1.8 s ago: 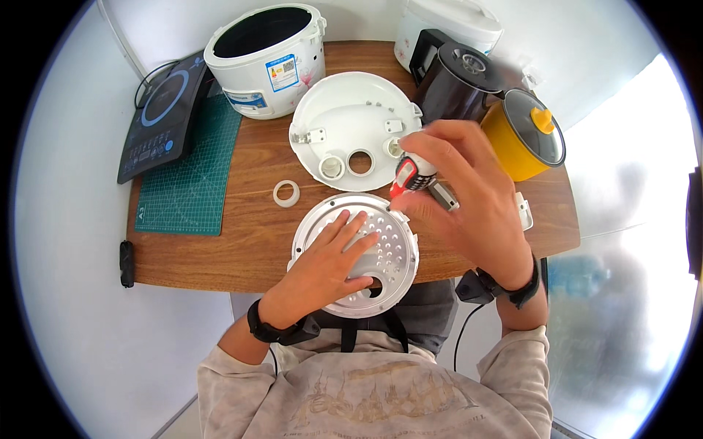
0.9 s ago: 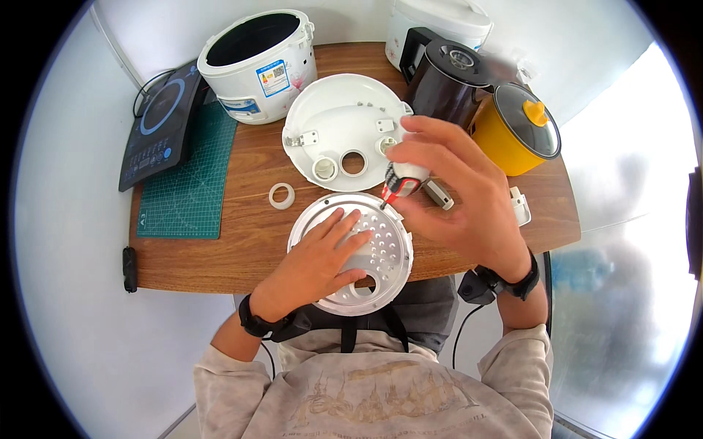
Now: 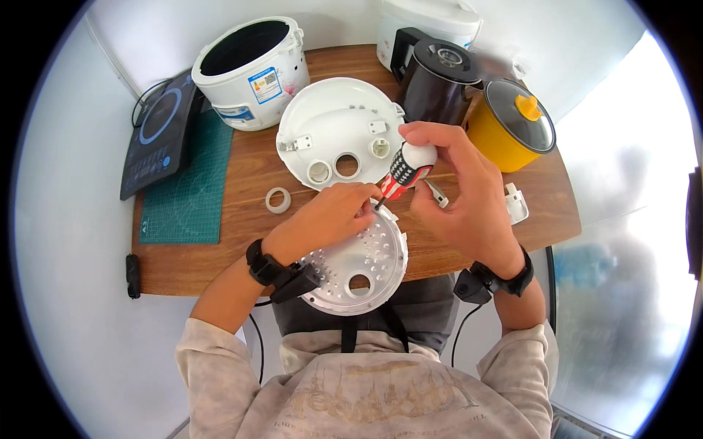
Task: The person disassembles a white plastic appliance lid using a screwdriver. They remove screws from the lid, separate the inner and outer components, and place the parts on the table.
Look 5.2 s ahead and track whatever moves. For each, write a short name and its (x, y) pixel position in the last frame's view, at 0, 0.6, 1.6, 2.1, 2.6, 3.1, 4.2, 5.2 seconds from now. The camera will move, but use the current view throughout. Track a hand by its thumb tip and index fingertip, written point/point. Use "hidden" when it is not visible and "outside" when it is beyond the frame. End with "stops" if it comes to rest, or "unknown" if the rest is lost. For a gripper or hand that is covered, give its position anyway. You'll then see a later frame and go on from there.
stars-and-stripes screwdriver: (402, 172) (436, 165) (424, 155) (436, 148) (435, 177) (438, 194) (166, 227) (155, 243)
dimpled metal inner lid with white rim: (346, 255) (346, 255) (346, 255) (346, 255) (346, 255) (347, 254) (280, 272) (276, 278)
small dark screw: (376, 209) hidden hidden hidden hidden (322, 215) stops
left hand: (371, 217)/(373, 201) (393, 205)/(390, 197) (386, 196)/(390, 188) (360, 188)/(363, 190) (324, 212)/(331, 206) (315, 221)/(318, 210) (206, 259)/(207, 238) (200, 268)/(201, 247)
right hand: (410, 183)/(411, 140) (440, 179)/(438, 139) (417, 172)/(422, 106) (430, 149)/(452, 117) (435, 177)/(460, 145) (431, 197)/(457, 159) (166, 234)/(156, 199) (157, 252)/(145, 219)

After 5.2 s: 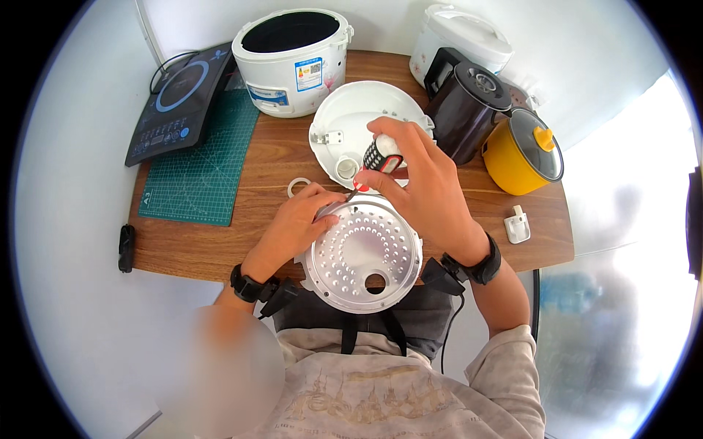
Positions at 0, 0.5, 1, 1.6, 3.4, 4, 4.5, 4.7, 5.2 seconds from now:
stars-and-stripes screwdriver: (373, 165) (343, 157) (308, 152) (318, 161) (350, 184) (368, 203) (381, 208) (380, 199) (387, 197)
dimpled metal inner lid with white rim: (362, 254) (352, 251) (339, 244) (346, 249) (358, 263) (365, 268) (369, 272) (369, 273) (372, 267)
small dark screw: (347, 200) (321, 193) (293, 180) (306, 192) (330, 222) (351, 234) (361, 241) (359, 240) (369, 231)
left hand: (336, 222)/(342, 198) (321, 217)/(327, 195) (306, 209)/(313, 189) (315, 215)/(320, 198) (327, 234)/(333, 211) (338, 240)/(342, 217) (343, 245)/(347, 221) (343, 248)/(347, 222) (348, 234)/(351, 215)
right hand: (361, 179)/(373, 130) (324, 167)/(344, 125) (303, 167)/(305, 126) (318, 166)/(318, 136) (332, 193)/(362, 155) (352, 224)/(369, 177) (367, 227)/(382, 180) (376, 208)/(383, 172) (383, 209)/(375, 167)

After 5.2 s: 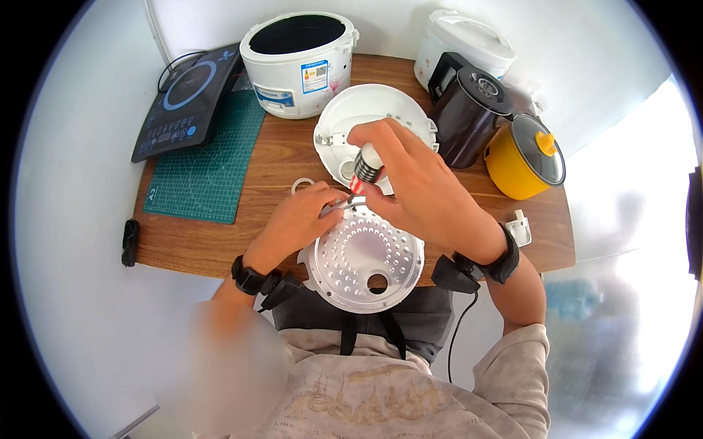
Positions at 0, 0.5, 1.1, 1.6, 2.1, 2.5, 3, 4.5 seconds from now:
stars-and-stripes screwdriver: (365, 171) (379, 174) (395, 177) (407, 168) (413, 163) (420, 156) (428, 168) (468, 156)
dimpled metal inner lid with white rim: (364, 254) (372, 251) (380, 252) (384, 249) (388, 244) (391, 244) (396, 243) (406, 240)
small dark screw: (349, 201) hidden hidden hidden hidden hidden hidden (390, 190)
left hand: (339, 216)/(342, 200) (352, 201)/(354, 194) (362, 199)/(362, 192) (368, 198)/(368, 189) (373, 195)/(371, 186) (379, 195)/(375, 187) (388, 194)/(381, 186) (391, 194)/(391, 190)
right hand: (362, 183)/(353, 144) (380, 187)/(371, 155) (405, 194)/(385, 163) (407, 183)/(403, 146) (417, 179)/(410, 145) (424, 170)/(421, 135) (433, 186)/(428, 151) (472, 158)/(483, 136)

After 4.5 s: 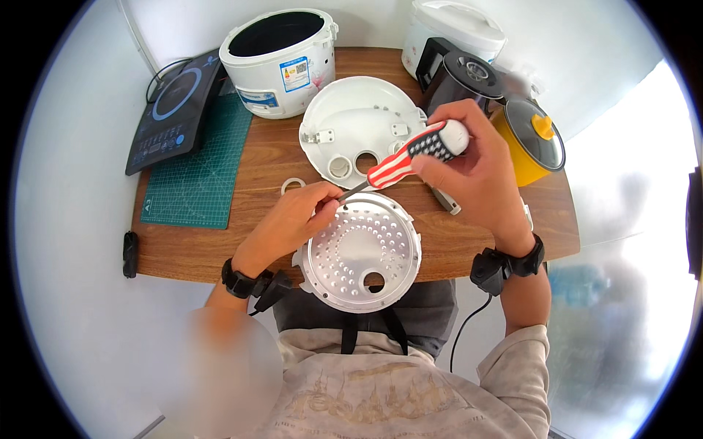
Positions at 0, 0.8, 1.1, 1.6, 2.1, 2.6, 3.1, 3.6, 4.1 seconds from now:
stars-and-stripes screwdriver: (410, 157) (477, 181) (447, 198) (297, 265) (302, 210) (336, 164) (323, 176) (295, 151) (276, 173)
dimpled metal inner lid with white rim: (360, 252) (360, 252) (364, 260) (335, 293) (340, 265) (344, 252) (346, 258) (340, 248) (324, 255)
small dark screw: (337, 201) (358, 214) (342, 221) hidden hidden hidden hidden hidden hidden
small dark screw: hidden hidden hidden (275, 270) (275, 270) (320, 198) (321, 207) (318, 195) (301, 204)
left hand: (335, 206)/(338, 200) (347, 220)/(353, 212) (309, 245)/(301, 235) (280, 285)/(270, 265) (297, 240)/(294, 220) (317, 215)/(319, 193) (320, 220)/(321, 200) (315, 207)/(313, 191) (296, 216)/(297, 202)
right hand: (414, 160)/(432, 128) (477, 180)/(498, 155) (442, 201)/(463, 165) (281, 278)/(303, 239) (288, 220)/(309, 185) (325, 172)/(341, 142) (310, 186)/(317, 146) (288, 165)/(306, 138) (282, 170)/(281, 147)

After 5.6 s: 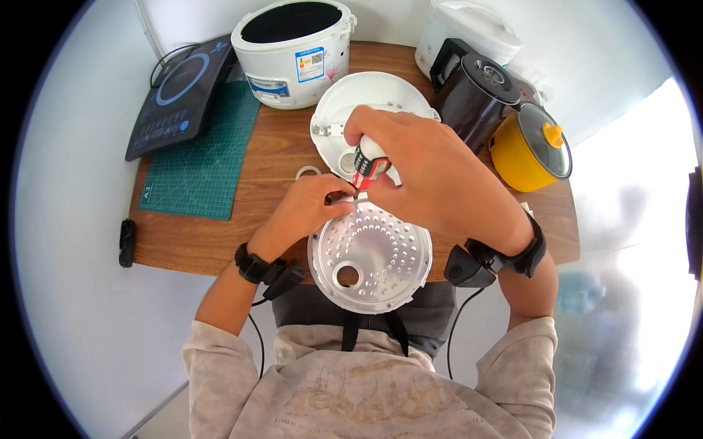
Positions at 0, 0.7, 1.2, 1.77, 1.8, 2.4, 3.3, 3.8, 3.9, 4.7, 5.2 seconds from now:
stars-and-stripes screwdriver: (367, 165) (391, 167) (401, 183) (424, 209) (426, 211) (465, 214) (574, 191) (579, 205) (570, 211) (329, 280) (322, 267)
dimpled metal inner lid with white rim: (369, 254) (376, 264) (381, 271) (392, 283) (392, 283) (410, 280) (440, 275) (440, 275) (440, 275) (367, 291) (362, 286)
small dark screw: (315, 238) hidden hidden hidden hidden hidden hidden hidden hidden (313, 254) (310, 251)
small dark screw: (356, 198) (363, 208) (370, 218) (386, 235) (387, 236) (400, 221) (443, 236) (464, 244) (464, 244) hidden hidden
left hand: (351, 209)/(351, 193) (355, 218)/(355, 202) (363, 227)/(362, 209) (373, 240)/(372, 223) (374, 241)/(373, 223) (396, 230)/(392, 217) (441, 250)/(440, 242) (441, 233)/(443, 220) (417, 237)/(419, 222) (316, 286)/(307, 264) (312, 280)/(305, 258)
right hand: (359, 182)/(366, 141) (387, 180)/(399, 141) (409, 196)/(423, 153) (422, 215)/(431, 180) (424, 218)/(431, 184) (462, 225)/(463, 188) (575, 178)/(593, 164) (574, 199)/(595, 176) (562, 210)/(584, 181) (319, 290)/(322, 253) (312, 277)/(315, 242)

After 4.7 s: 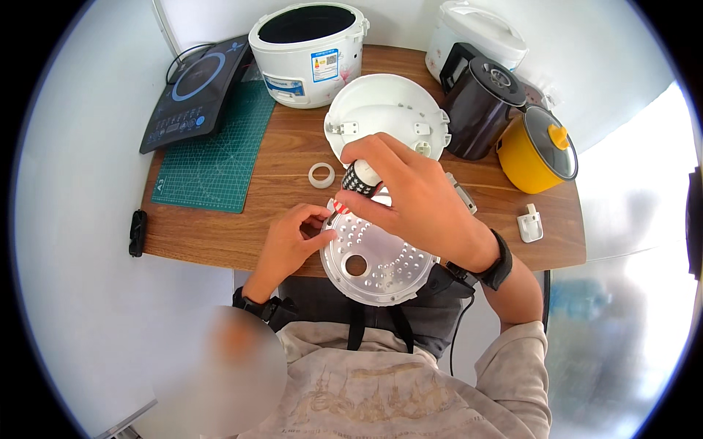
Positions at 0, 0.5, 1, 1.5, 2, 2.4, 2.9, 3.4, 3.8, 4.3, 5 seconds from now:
stars-and-stripes screwdriver: (354, 188) (348, 182) (352, 191) (350, 164) (365, 157) (399, 147) (416, 136) (417, 119) (423, 127) (445, 128) (459, 140)
dimpled metal inner lid with white rim: (379, 248) (374, 244) (380, 244) (387, 240) (393, 234) (400, 231) (407, 222) (406, 213) (409, 217) (423, 218) (428, 224)
small dark screw: (328, 224) (320, 217) (334, 206) (348, 196) (361, 185) (386, 177) (401, 163) (403, 147) (411, 155) (433, 155) (449, 167)
left hand: (334, 235)/(326, 216) (330, 230)/(324, 212) (338, 234)/(332, 215) (350, 229)/(345, 202) (358, 212)/(359, 190) (372, 200)/(372, 181) (384, 187)/(384, 172) (384, 176)/(385, 163) (389, 181)/(390, 164) (404, 182)/(404, 166) (408, 190)/(409, 173)
right hand: (344, 198)/(351, 163) (338, 192)/(344, 160) (338, 209)/(333, 166) (328, 178)/(367, 147) (361, 166)/(365, 133) (388, 143)/(412, 129) (403, 132)/(426, 117) (402, 127)/(418, 107) (415, 135)/(422, 109) (437, 136)/(448, 112) (445, 155)/(459, 127)

